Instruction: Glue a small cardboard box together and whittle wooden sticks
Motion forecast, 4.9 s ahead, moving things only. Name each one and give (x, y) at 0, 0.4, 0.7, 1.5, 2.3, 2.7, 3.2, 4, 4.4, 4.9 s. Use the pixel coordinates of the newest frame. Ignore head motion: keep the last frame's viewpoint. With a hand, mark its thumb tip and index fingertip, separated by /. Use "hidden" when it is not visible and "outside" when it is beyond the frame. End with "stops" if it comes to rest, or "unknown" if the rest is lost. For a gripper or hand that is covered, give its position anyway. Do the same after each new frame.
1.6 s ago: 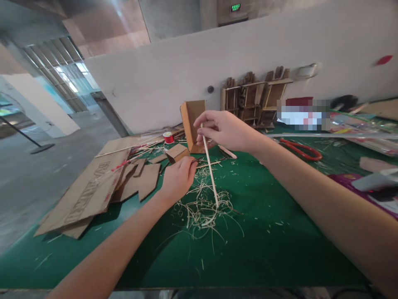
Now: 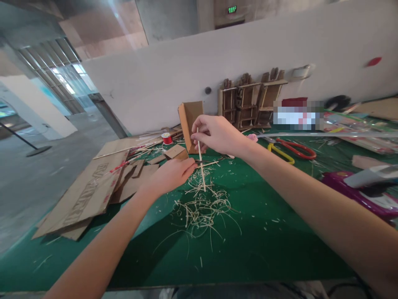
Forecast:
utility knife: (198, 165) (195, 162) (197, 165) (195, 164) (203, 170) (204, 176) (207, 186) (200, 167) (205, 180) (199, 169)
left hand: (196, 169)/(191, 175) (194, 166)/(191, 173) (196, 165)/(193, 172) (192, 164)/(189, 169) (200, 175)/(192, 181) (202, 178)/(192, 183) (206, 185)/(195, 190) (198, 171)/(192, 175) (203, 179)/(194, 184) (198, 172)/(191, 175)

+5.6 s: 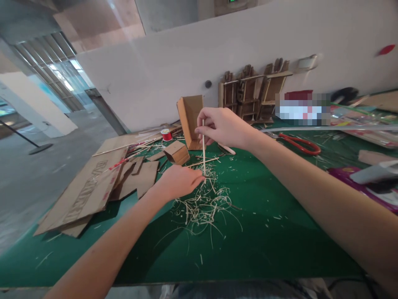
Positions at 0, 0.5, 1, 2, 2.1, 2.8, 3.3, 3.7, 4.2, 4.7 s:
whittled wooden stick: (204, 151) (204, 151) (205, 149) (212, 142) (208, 143) (190, 145) (204, 135) (208, 151) (201, 150) (203, 146)
utility knife: (205, 177) (202, 166) (198, 170) (190, 163) (187, 155) (163, 146) (179, 152) (191, 160) (198, 157) (206, 167)
left hand: (203, 177)/(193, 181) (200, 169)/(191, 175) (197, 172)/(188, 178) (192, 163)/(187, 169) (187, 157)/(184, 163) (178, 146)/(176, 152) (188, 151)/(186, 158) (190, 159)/(188, 166) (196, 158)/(193, 162) (205, 170)/(197, 174)
right hand: (195, 130)/(196, 129) (194, 132)/(196, 129) (197, 130)/(201, 129) (204, 126)/(200, 118) (201, 134)/(196, 124) unknown

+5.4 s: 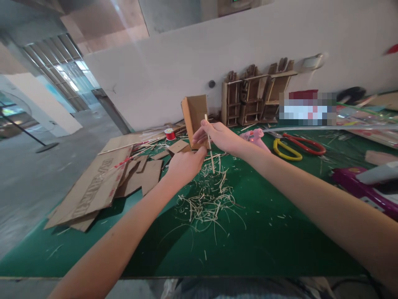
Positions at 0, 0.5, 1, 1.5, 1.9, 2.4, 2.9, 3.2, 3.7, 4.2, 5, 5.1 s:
whittled wooden stick: (210, 145) (208, 144) (209, 143) (209, 143) (207, 143) (205, 142) (208, 143) (211, 142) (207, 143) (210, 136) hidden hidden
utility knife: (207, 150) (214, 169) (205, 151) (207, 151) (207, 160) (208, 162) (207, 156) (209, 156) (209, 171) (168, 146) (167, 149) (165, 148)
left hand: (203, 155)/(200, 152) (203, 165)/(202, 165) (203, 156)/(199, 154) (204, 156)/(200, 154) (202, 161)/(198, 161) (203, 165)/(200, 166) (204, 160)/(198, 163) (205, 160)/(200, 160) (205, 168)/(200, 169) (173, 143)/(171, 145) (177, 152)/(169, 145) (174, 149)/(165, 141)
right hand: (200, 118)/(193, 141) (196, 120)/(190, 142) (197, 118)/(192, 141) (199, 118)/(192, 141) (195, 120)/(191, 143) (193, 120)/(191, 143) (198, 117)/(198, 139) (203, 115)/(205, 139) (198, 121)/(200, 145) (205, 125)/(202, 133) (198, 156)/(196, 160) (197, 155)/(195, 157)

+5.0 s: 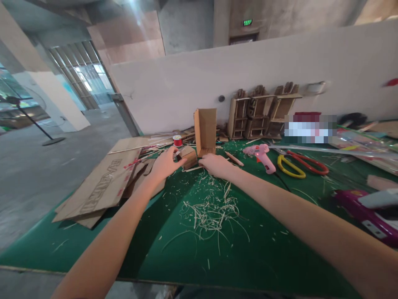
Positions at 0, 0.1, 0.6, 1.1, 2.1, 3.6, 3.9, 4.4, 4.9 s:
utility knife: (176, 155) (174, 154) hidden hidden hidden (204, 186) (204, 186) (204, 186) (188, 146)
small cardboard box: (188, 157) (184, 152) (204, 163) (206, 163) (206, 163) (207, 163) (219, 166) stops
pink glue gun: (261, 155) (261, 155) (261, 155) (262, 152) hidden (250, 145) stops
left hand: (186, 159)/(179, 151) (183, 156)/(175, 147) (201, 163)/(195, 154) (192, 158)/(189, 152) (194, 162)/(192, 161) (197, 168)/(197, 161) (193, 167)/(194, 165) (196, 184)/(196, 176) (186, 151)/(187, 156)
right hand: (205, 165)/(203, 168) (204, 163)/(201, 165) (237, 189)/(244, 193) (265, 162)/(275, 166) unknown

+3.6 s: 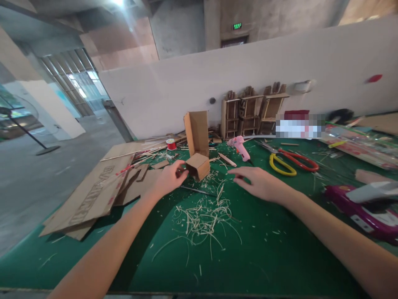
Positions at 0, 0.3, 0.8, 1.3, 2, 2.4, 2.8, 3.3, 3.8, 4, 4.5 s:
utility knife: (194, 189) (194, 189) (194, 189) (176, 150) (169, 153) (190, 168) (191, 169) stops
small cardboard box: (198, 166) (210, 169) stops
tall folded cardboard piece: (197, 133) (197, 133) (197, 133) (197, 133) (197, 133) (197, 133) (197, 133) (165, 130) (180, 136) (180, 135) (178, 133)
left hand: (188, 171)/(188, 164) (184, 170)/(186, 169) (187, 188)/(187, 179) (176, 155)/(178, 160) (172, 163)/(176, 153) (190, 173)/(193, 173) (188, 159)/(192, 149) (169, 145)/(165, 142) (184, 155)/(179, 147) (184, 158)/(180, 147) (190, 173)/(197, 158)
right hand: (236, 179)/(228, 173) (234, 182)/(227, 175) (234, 181)/(227, 175) (257, 152)/(252, 149) (253, 155)/(252, 150) (252, 156)/(251, 151) (247, 159)/(246, 155) (246, 164)/(243, 157) (245, 183)/(242, 185) (236, 189)/(229, 188) (242, 180)/(239, 179)

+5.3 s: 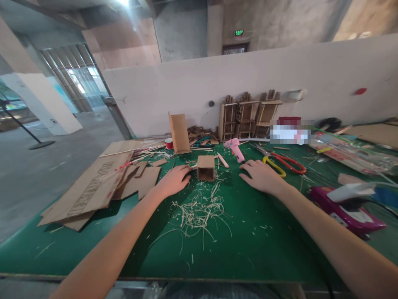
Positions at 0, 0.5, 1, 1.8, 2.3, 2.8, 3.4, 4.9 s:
small cardboard scrap: (158, 163) (156, 162) (155, 162) (183, 147) (207, 132) (207, 132) (207, 131) (205, 146)
left hand: (190, 175)/(194, 169) (160, 165)/(157, 162) (157, 166)/(156, 161) (187, 145)/(186, 148) (208, 136)/(205, 139) (220, 145)/(222, 150) (209, 132)/(209, 133) (207, 143)/(211, 143)
right hand: (240, 174)/(240, 168) (249, 172)/(241, 170) (257, 172)/(244, 168) (227, 158)/(223, 143) (214, 139)/(213, 125) (159, 182)/(162, 183) (209, 139)/(210, 125) (205, 154)/(204, 141)

